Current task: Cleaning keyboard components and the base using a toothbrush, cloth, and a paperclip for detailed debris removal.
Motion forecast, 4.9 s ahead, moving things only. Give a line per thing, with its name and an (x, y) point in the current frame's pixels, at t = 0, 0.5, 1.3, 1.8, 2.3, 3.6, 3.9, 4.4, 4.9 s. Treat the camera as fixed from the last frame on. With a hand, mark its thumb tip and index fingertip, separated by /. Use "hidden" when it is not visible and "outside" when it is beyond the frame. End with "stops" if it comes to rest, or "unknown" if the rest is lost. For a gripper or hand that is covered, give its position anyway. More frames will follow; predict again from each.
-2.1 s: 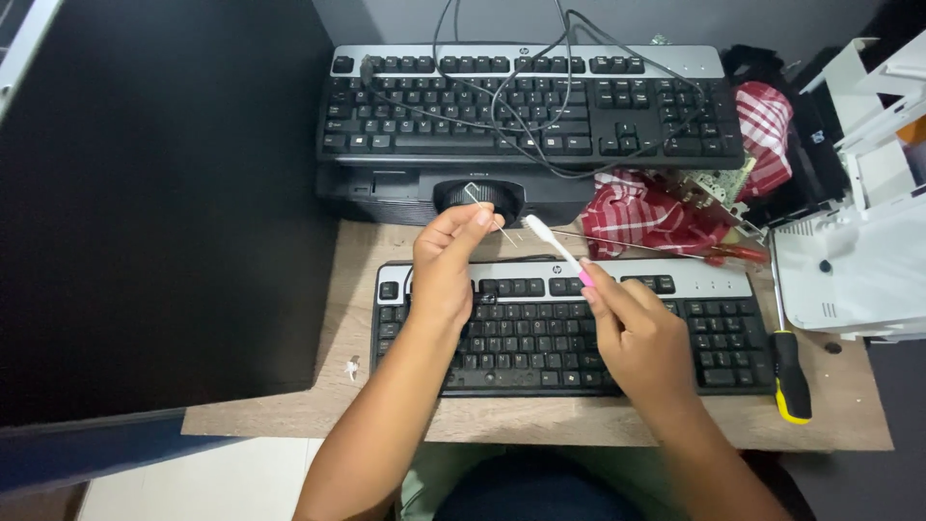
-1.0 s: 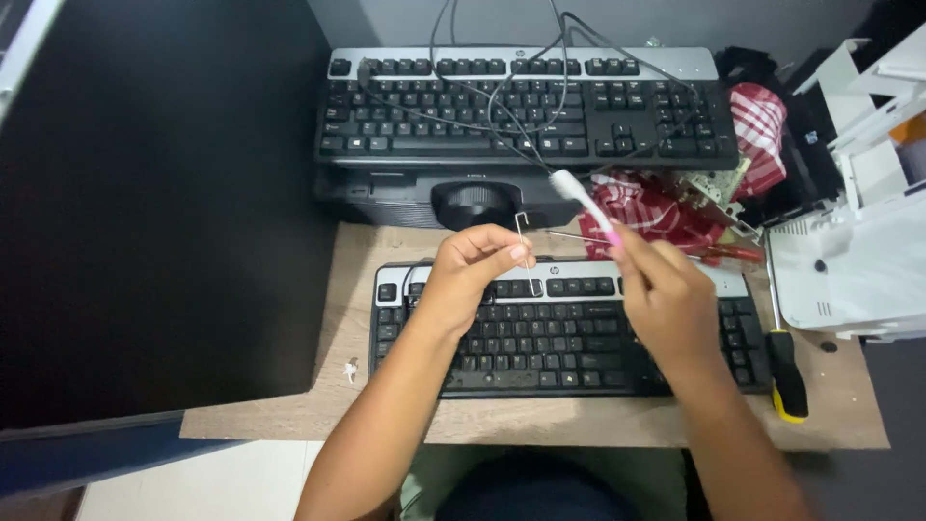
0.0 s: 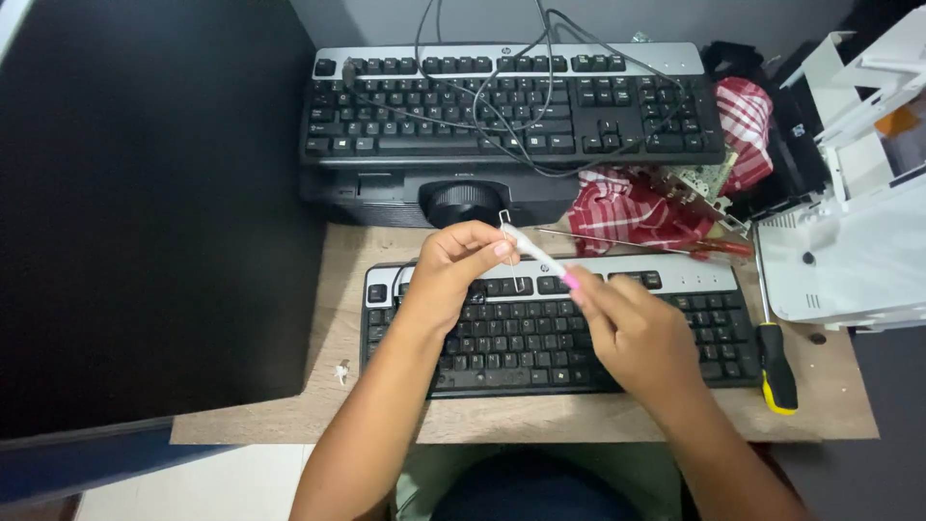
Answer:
white and pink toothbrush: (569, 279) (603, 268) (596, 268) (601, 260) (571, 281) (564, 310) (562, 303) (562, 300) (589, 280)
bent metal wire clip: (512, 250) (513, 247) (519, 243) (526, 241) (519, 233) (478, 216) (477, 219) (470, 215) (458, 210)
left hand: (513, 244)/(515, 237) (517, 251)/(517, 245) (506, 245)/(507, 252) (508, 248)/(510, 253) (514, 238)/(519, 235) (478, 218)/(482, 207) (472, 216)/(475, 206) (468, 213)/(468, 206) (457, 209)/(456, 203)
right hand: (585, 293)/(574, 268) (605, 285)/(598, 259) (604, 276)/(603, 254) (620, 270)/(613, 250) (591, 288)/(574, 280) (573, 321)/(563, 304) (570, 316)/(561, 296) (572, 310)/(562, 288) (585, 298)/(578, 277)

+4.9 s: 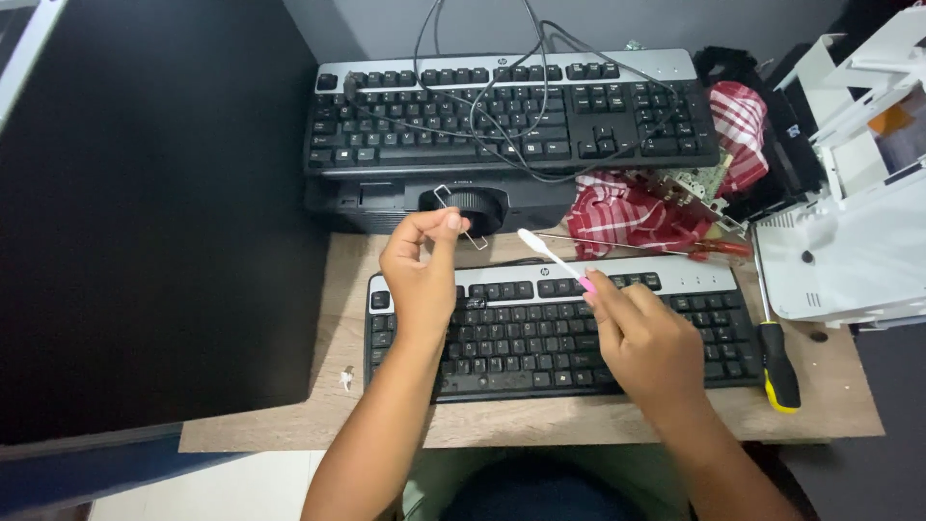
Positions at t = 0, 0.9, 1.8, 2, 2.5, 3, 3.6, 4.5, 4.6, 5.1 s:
white and pink toothbrush: (586, 284) (568, 287) (592, 272) (592, 271) (562, 285) (577, 299) stops
bent metal wire clip: (460, 219) (480, 226) (504, 238) (505, 244) (487, 232) hidden hidden hidden hidden hidden
red and white checked cloth: (634, 216) (634, 216) (634, 216) (634, 216) (634, 216) (634, 216) (618, 217) (687, 213) (699, 210) (749, 234)
left hand: (460, 217)/(458, 212) (483, 227)/(484, 222) (501, 240)/(510, 231) (504, 241)/(511, 234) (489, 234)/(486, 225) (458, 262)/(467, 261) (559, 275)/(578, 237) (649, 186)/(654, 180) (659, 208)/(664, 196) (647, 212)/(693, 193)
right hand: (586, 302)/(579, 282) (580, 299)/(574, 276) (593, 289)/(586, 265) (597, 286)/(593, 263) (569, 299)/(566, 278) (626, 296)/(622, 286) (636, 224)/(635, 217) (725, 201)/(717, 190) (743, 188)/(730, 179) (805, 210)/(803, 197)

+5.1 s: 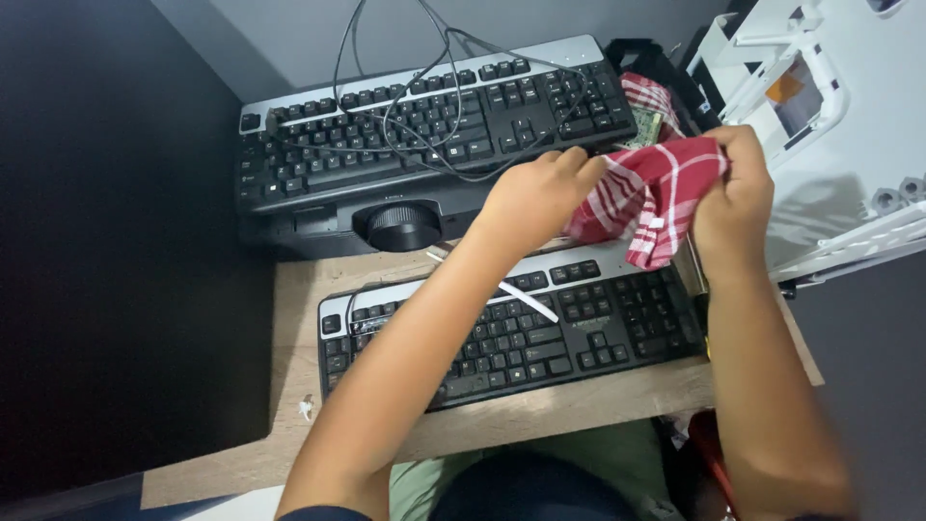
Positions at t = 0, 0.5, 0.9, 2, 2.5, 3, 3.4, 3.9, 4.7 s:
red and white checked cloth: (654, 195) (696, 197) (652, 228) (628, 221) (614, 219) (615, 220) (625, 214) (643, 212) (774, 117)
circuit board with metal bracket: (644, 129) (647, 131) (648, 134) (659, 129) (660, 123) (662, 129) (663, 126) (669, 111) (658, 115)
left hand: (564, 191)/(599, 167) (585, 180)/(631, 160) (594, 158)/(643, 154) (605, 128)/(632, 121) (611, 123)/(634, 110) (613, 132)/(647, 98) (632, 113)/(647, 101) (613, 119)/(659, 76) (625, 126)/(657, 88)
right hand: (695, 165)/(690, 153) (768, 138)/(767, 140) (684, 183)/(677, 173) (640, 214)/(657, 196) (627, 189)/(641, 185) (634, 191)/(624, 168) (650, 188)/(653, 166) (656, 169)/(670, 153) (829, 132)/(889, 67)

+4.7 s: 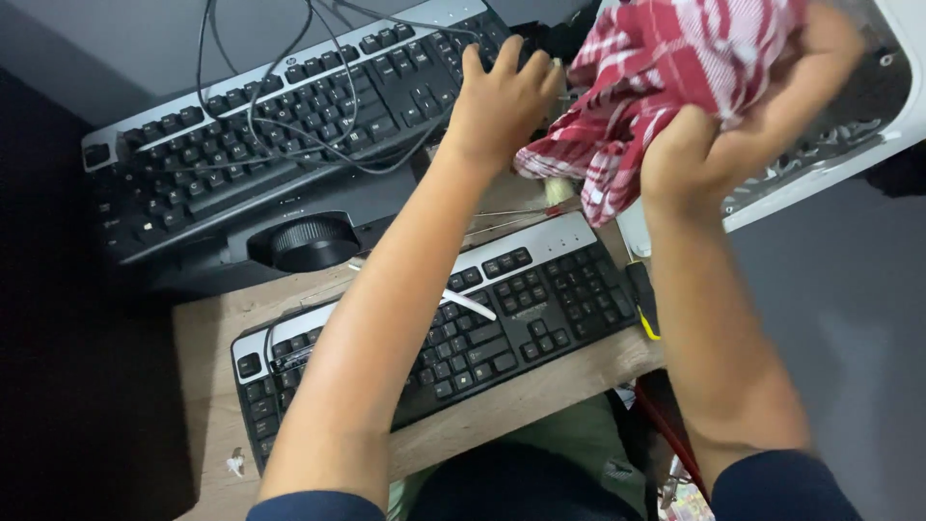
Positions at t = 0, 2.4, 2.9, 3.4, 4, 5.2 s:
red and white checked cloth: (666, 90) hidden hidden (643, 273) (510, 257) (413, 292)
black space bar keycap: (292, 360) (313, 348) (326, 342) (351, 300) (358, 264) (353, 271)
circuit board with metal bracket: (560, 87) (531, 112) stops
left hand: (530, 101)/(556, 58) (295, 376)/(281, 351) (315, 359)/(315, 344) (338, 328)/(323, 325) (358, 292)/(352, 263) (365, 309)/(353, 258)

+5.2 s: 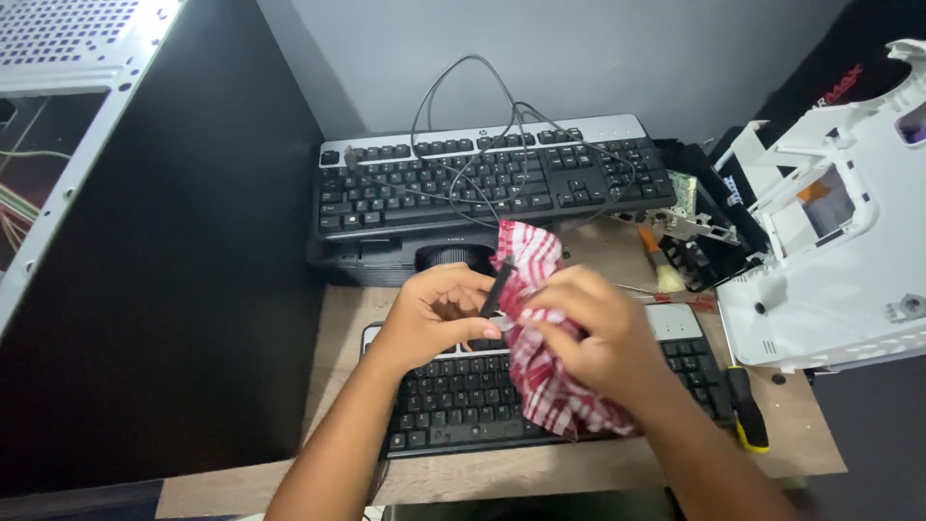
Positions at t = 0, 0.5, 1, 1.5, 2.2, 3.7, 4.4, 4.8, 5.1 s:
red and white checked cloth: (547, 330) (564, 240) (588, 272) (548, 292) (529, 306) (530, 247) (533, 247) (600, 223) (553, 266)
black space bar keycap: (492, 300) (492, 292) (492, 284) (495, 279) (496, 256) (504, 305) (499, 305) (493, 292) (494, 296)
left hand: (500, 333)/(499, 288) (491, 296)/(495, 278) (481, 287)/(482, 270) (493, 290)/(490, 271) (484, 290)/(452, 237) (517, 312)/(514, 286) (509, 313)/(512, 289) (493, 303)/(504, 282) (487, 305)/(505, 288)
right hand: (531, 318)/(529, 308) (545, 301)/(531, 290) (600, 282)/(584, 271) (558, 300)/(553, 286) (525, 305)/(535, 284) (542, 290)/(515, 276) (547, 286)/(513, 270) (622, 246)/(588, 228) (574, 290)/(536, 271)

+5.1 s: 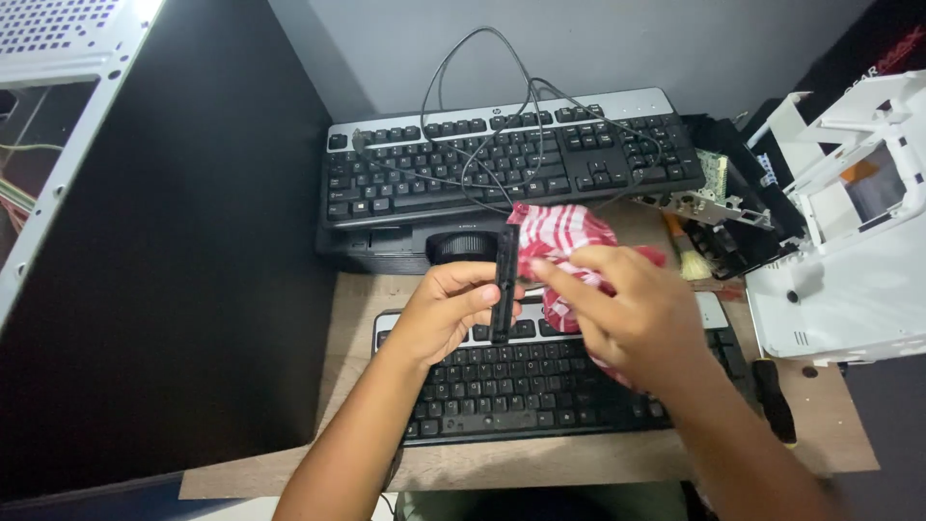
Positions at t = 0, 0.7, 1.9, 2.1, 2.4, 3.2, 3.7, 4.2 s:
red and white checked cloth: (567, 253) (544, 243) (555, 267) (547, 255) (544, 264) (538, 286) (537, 285) (545, 282)
black space bar keycap: (505, 284) (507, 290) (502, 275) (502, 266) (499, 265) (506, 271) stops
left hand: (498, 293)/(516, 275) (500, 290)/(516, 272) (503, 277)/(508, 259) (499, 269)/(505, 251) (500, 271)/(505, 252) (505, 276)/(510, 259) stops
right hand: (589, 278)/(549, 259) (562, 287)/(529, 281) (541, 308)/(517, 309) (543, 297)/(514, 295) (541, 301)/(517, 299) (550, 268)/(525, 258) (545, 264)/(518, 256) (549, 280)/(519, 269)

